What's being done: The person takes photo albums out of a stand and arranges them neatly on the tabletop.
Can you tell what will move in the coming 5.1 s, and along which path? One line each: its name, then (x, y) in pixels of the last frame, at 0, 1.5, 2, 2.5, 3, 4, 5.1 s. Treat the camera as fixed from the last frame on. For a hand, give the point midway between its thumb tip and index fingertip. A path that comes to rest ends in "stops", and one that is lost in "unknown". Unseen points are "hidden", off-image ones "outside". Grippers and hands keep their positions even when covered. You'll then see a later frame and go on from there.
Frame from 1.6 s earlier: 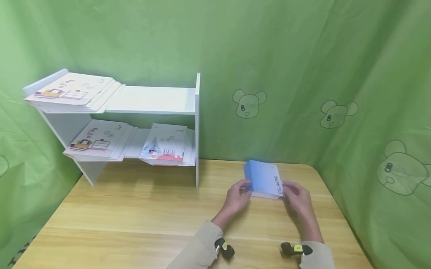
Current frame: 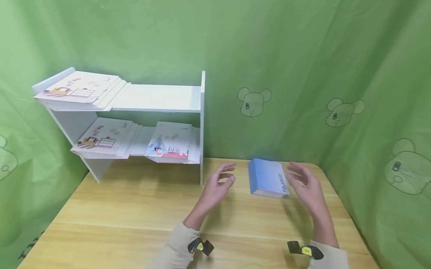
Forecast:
left hand: (246, 169) (225, 170) (214, 167) (203, 166) (192, 164) (167, 158) (134, 145)
right hand: (298, 168) (278, 169) (270, 169) (257, 167) (245, 163) (220, 157) (189, 146)

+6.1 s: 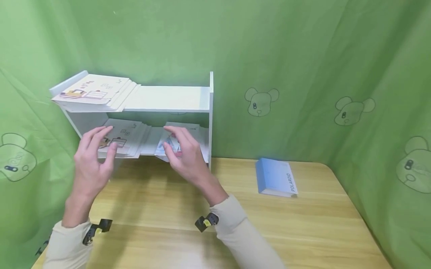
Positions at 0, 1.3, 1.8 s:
left hand: (127, 135) (90, 114) (77, 108)
right hand: (176, 136) (146, 123) (139, 116)

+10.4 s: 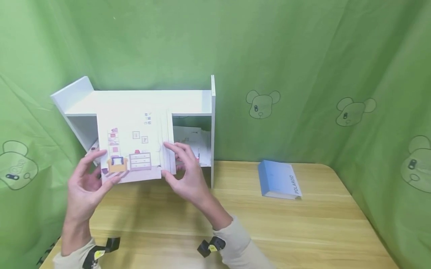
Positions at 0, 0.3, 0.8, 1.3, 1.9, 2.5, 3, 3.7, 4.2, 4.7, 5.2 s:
white photo album with living room illustration: (135, 145) (141, 147) (152, 149) (157, 151) (167, 152) (177, 154) (186, 156) (192, 157) (197, 158) (206, 161) (212, 161)
left hand: (123, 167) (129, 169) (140, 170) (146, 172) (158, 173) (168, 175) (176, 176) (182, 176) (187, 176) (196, 178) (202, 178)
right hand: (175, 158) (180, 161) (190, 164) (195, 166) (205, 167) (214, 168) (222, 171) (226, 172) (231, 173) (240, 176) (246, 175)

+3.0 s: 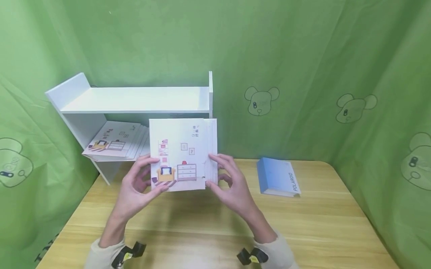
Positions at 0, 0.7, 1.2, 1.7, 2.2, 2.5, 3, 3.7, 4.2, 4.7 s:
white photo album with living room illustration: (182, 154) (189, 155) (195, 156) (203, 159) (209, 159) (213, 158) (224, 156) (234, 155) (241, 152) (246, 151)
left hand: (173, 174) (179, 174) (184, 174) (193, 176) (199, 176) (204, 177) (214, 173) (224, 171) (231, 168) (237, 166)
right hand: (219, 169) (224, 170) (229, 171) (238, 173) (244, 173) (249, 172) (259, 169) (269, 168) (276, 166) (280, 166)

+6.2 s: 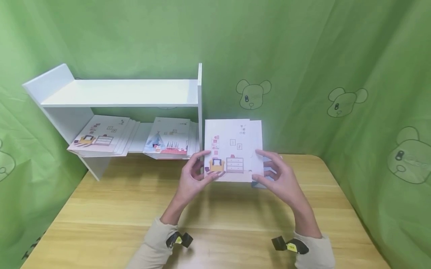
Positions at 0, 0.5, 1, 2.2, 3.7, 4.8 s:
white photo album with living room illustration: (233, 150) (232, 151) (234, 152) (238, 157) (234, 159) (232, 162)
left hand: (224, 163) (224, 163) (226, 163) (232, 169) (230, 173) (228, 174)
right hand: (265, 163) (264, 164) (266, 164) (268, 166) (263, 172) (259, 174)

